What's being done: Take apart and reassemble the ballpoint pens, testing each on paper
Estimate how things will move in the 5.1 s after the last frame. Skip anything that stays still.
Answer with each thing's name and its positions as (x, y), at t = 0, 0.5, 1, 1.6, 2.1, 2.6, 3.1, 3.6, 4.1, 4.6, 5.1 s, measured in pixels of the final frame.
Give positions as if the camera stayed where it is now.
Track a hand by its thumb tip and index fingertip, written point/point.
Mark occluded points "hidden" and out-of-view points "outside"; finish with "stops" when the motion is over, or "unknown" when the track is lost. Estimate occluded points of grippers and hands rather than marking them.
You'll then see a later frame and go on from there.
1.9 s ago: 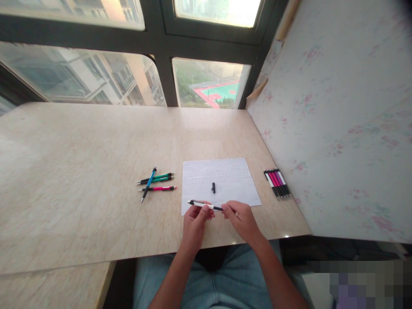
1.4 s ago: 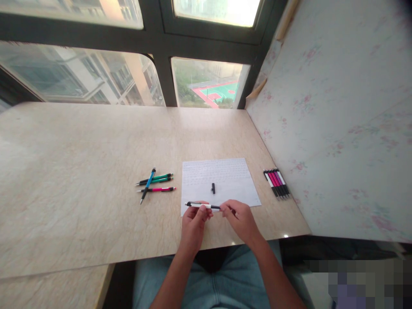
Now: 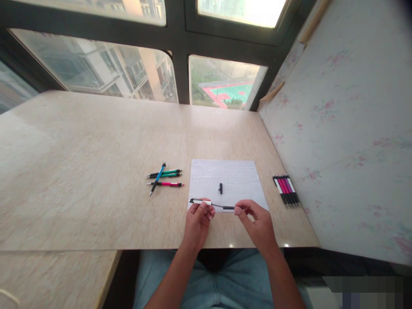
white pen barrel with black clip: (201, 202) (202, 202) (203, 202) (209, 204) (203, 200) (201, 200) (207, 202) (204, 201) (206, 201) (215, 200) (211, 203)
black lower barrel tube: (229, 208) (233, 195) (224, 190) stops
thin ink refill: (217, 205) (220, 206) (221, 206) (225, 206) (221, 203) (221, 204) (223, 206) (240, 204) (228, 189) stops
left hand: (207, 203)/(208, 202) (207, 203)/(208, 203) (209, 204)/(210, 203) (216, 206)/(216, 205) (210, 202)/(209, 200) (208, 202)/(209, 201) (213, 204)/(215, 204) (210, 202)/(211, 201) (213, 203)/(214, 202) (223, 203)/(220, 202) (219, 207)/(217, 205)
right hand: (238, 209)/(237, 210) (240, 201)/(234, 197) (232, 196)/(226, 195) (232, 209)/(227, 209) (244, 205)/(240, 206) (230, 189)/(228, 188) (228, 206)/(224, 208) (247, 211)/(243, 212) (231, 197)/(226, 200) (227, 203)/(221, 204) (240, 194)/(236, 194)

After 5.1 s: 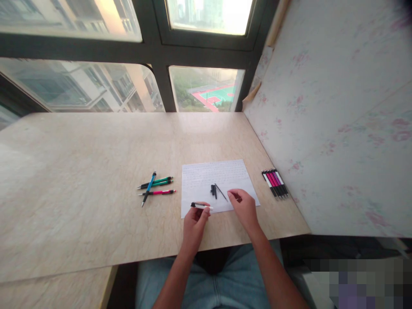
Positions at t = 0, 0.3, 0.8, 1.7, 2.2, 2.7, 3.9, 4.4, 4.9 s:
white pen barrel with black clip: (202, 206) (199, 207) (199, 207) (232, 197) (228, 187) (228, 190) (228, 190) (229, 191) (212, 203)
left hand: (209, 208)/(208, 207) (208, 208)/(208, 207) (208, 208)/(207, 208) (217, 213)/(218, 216) (216, 212)/(217, 216) (212, 212)/(217, 219) (215, 212)/(217, 219) (214, 212)/(217, 219) (215, 210)/(214, 211)
right hand: (230, 193)/(227, 194) (225, 189)/(221, 190) (226, 195)/(222, 193) (231, 196)/(229, 193) (225, 188)/(227, 189) (229, 207)/(230, 220) (236, 203)/(233, 202) (233, 197)/(233, 196) (218, 215)/(218, 215)

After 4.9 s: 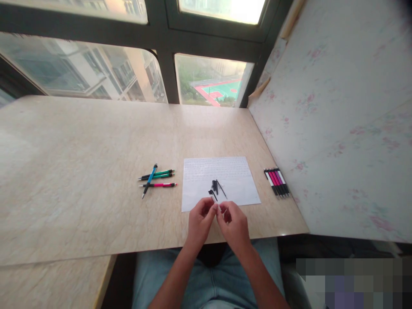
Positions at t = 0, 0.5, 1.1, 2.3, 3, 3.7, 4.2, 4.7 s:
white pen barrel with black clip: (214, 198) (199, 198) (198, 197) (196, 198) (192, 198) (194, 198) (202, 202) (198, 200)
thin ink refill: (222, 190) (222, 190) (222, 190) (223, 190) (223, 193) (225, 208) (222, 209) (218, 205)
left hand: (216, 206)/(215, 206) (202, 201)/(204, 201) (201, 200)/(202, 201) (198, 200)/(200, 198) (195, 200)/(196, 200) (198, 201)/(198, 199) (207, 205)/(206, 203) (203, 202)/(201, 200)
right hand: (219, 211)/(219, 211) (227, 187)/(222, 187) (223, 187)/(221, 189) (229, 199)/(228, 197) (231, 202)/(231, 204) (237, 214)/(235, 217) (229, 210)/(227, 205) (227, 190)/(225, 188)

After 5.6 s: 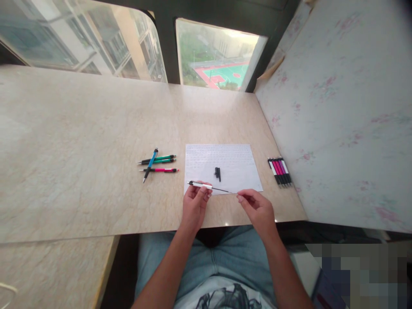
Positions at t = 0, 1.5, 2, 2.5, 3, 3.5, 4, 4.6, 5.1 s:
black lower barrel tube: (220, 175) (220, 175) (228, 170) (241, 195) (224, 191) stops
right hand: (239, 198)/(237, 196) (226, 185)/(224, 183) (231, 178)/(230, 180) (248, 200)/(246, 199) (233, 197)/(230, 195) (229, 194)/(227, 192) (227, 191)/(226, 191) (229, 190)/(229, 200) (226, 190)/(227, 199)

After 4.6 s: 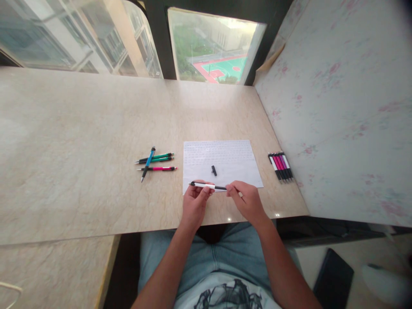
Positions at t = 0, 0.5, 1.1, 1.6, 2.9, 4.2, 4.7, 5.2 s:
black rubber grip sleeve: (214, 171) (214, 171) (214, 171) (214, 171) (215, 169) (225, 188) (220, 186) (220, 185)
small metal pen tip cone: (212, 173) (212, 173) (212, 173) (212, 173) (212, 173) (212, 173) (212, 173) (231, 183)
right hand: (228, 187)/(228, 197) (225, 187)/(227, 197) (223, 189)/(224, 194) (225, 184)/(228, 201) (218, 174)/(220, 174) (225, 192)/(225, 183) (216, 175)/(213, 168) (232, 183)/(231, 182)

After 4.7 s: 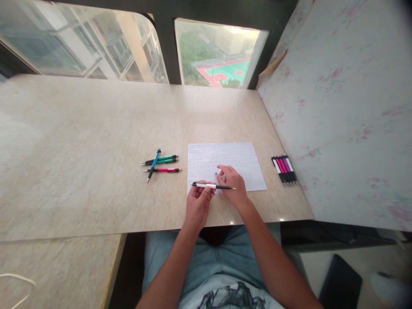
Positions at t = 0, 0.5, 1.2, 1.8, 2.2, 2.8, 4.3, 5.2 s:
white pen barrel with black clip: (204, 185) (204, 185) (206, 185) (206, 186) (210, 187) (207, 186) (227, 187) (250, 178)
black rubber grip sleeve: (223, 187) (223, 187) (224, 187) (224, 187) (228, 190) (226, 189) (225, 207) (240, 193)
small metal pen tip cone: (216, 174) (234, 185) (234, 188) (234, 187) (237, 192) (234, 190) (224, 218) (234, 200)
left hand: (210, 187)/(207, 184) (210, 187)/(206, 184) (211, 188)/(207, 184) (212, 189)/(207, 185) (215, 190)/(211, 187) (213, 189)/(209, 185) (219, 191)/(219, 188) (216, 189)/(218, 189)
right hand: (220, 176)/(216, 169) (235, 185)/(234, 184) (233, 190)/(232, 188) (233, 189)/(232, 191) (237, 185)/(235, 183) (234, 189)/(232, 198) (223, 206)/(232, 174) (241, 187)/(257, 170)

